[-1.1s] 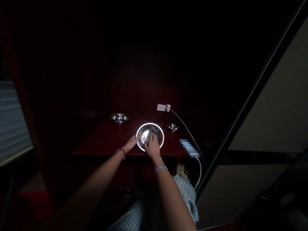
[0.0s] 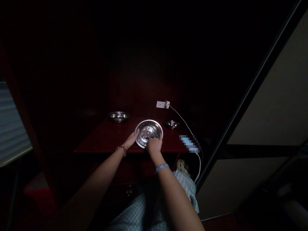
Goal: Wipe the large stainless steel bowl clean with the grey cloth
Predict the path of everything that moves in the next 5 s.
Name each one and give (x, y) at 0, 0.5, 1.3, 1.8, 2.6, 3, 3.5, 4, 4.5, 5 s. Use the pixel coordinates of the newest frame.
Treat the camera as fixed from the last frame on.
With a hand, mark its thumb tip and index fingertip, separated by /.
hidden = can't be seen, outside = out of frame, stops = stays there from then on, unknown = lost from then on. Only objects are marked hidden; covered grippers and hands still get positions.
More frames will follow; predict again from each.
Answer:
grey cloth: (151, 139) (153, 128) (152, 136) (146, 129) (152, 134) (143, 128) (149, 127) (152, 135) (152, 133) (151, 139)
right hand: (148, 141)/(148, 141) (149, 137)/(150, 130) (148, 140)/(151, 139) (144, 136)/(144, 130) (149, 139)/(151, 135) (144, 134)/(144, 128) (151, 136)/(148, 129) (152, 139)/(151, 141) (153, 143)/(152, 140) (153, 144)/(150, 140)

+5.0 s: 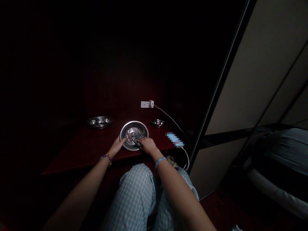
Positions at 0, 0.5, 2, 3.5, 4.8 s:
grey cloth: (138, 140) (135, 142) (129, 142) (136, 129) hidden
right hand: (140, 145)/(137, 141) (140, 146)/(137, 143) (128, 146)/(126, 138) (137, 136)/(134, 130) unknown

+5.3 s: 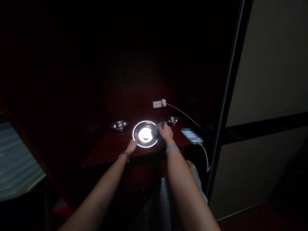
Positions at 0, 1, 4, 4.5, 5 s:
grey cloth: (159, 128) (154, 132) hidden (158, 130) (158, 132)
right hand: (160, 127)/(162, 125) (154, 131)/(160, 128) unknown

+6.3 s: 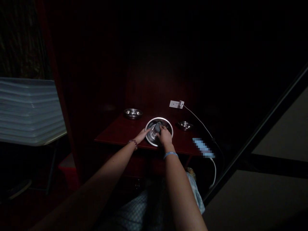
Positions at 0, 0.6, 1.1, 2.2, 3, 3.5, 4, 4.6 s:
grey cloth: (157, 129) (153, 135) (157, 126) (174, 126) (175, 128) (183, 126) (167, 127) (169, 129)
right hand: (158, 133)/(158, 126) (153, 133)/(153, 135) (160, 129)/(159, 123) (177, 130)/(181, 126) (174, 126)/(176, 127) (182, 126)/(183, 125) (166, 124)/(167, 124) (166, 129)/(168, 131)

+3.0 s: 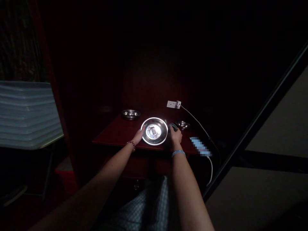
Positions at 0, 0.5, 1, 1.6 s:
grey cloth: (173, 128) (180, 125) (165, 127) (167, 129)
right hand: (171, 126)/(174, 127) (179, 125)/(180, 125) (163, 125)/(164, 124) (164, 129)/(166, 131)

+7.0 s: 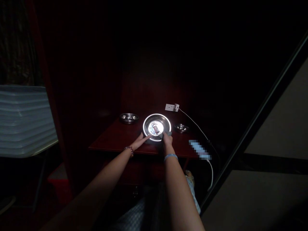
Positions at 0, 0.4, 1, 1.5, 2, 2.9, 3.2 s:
large stainless steel bowl: (157, 128) (154, 128) (152, 132) (152, 135) (155, 137) (155, 138) (153, 135)
grey cloth: (167, 135) (162, 137) (167, 132) (168, 126) (158, 132) (153, 145) hidden
left hand: (151, 135)/(149, 130) (150, 137)/(150, 133) (144, 133)/(146, 135) (144, 133)/(147, 135) (147, 130)/(150, 134) (145, 130)/(149, 135) (144, 129)/(147, 134)
right hand: (162, 132)/(162, 132) (159, 132)/(159, 133) (163, 128)/(163, 129) (166, 128)/(171, 126) (159, 134)/(158, 129) (150, 141)/(150, 141) unknown

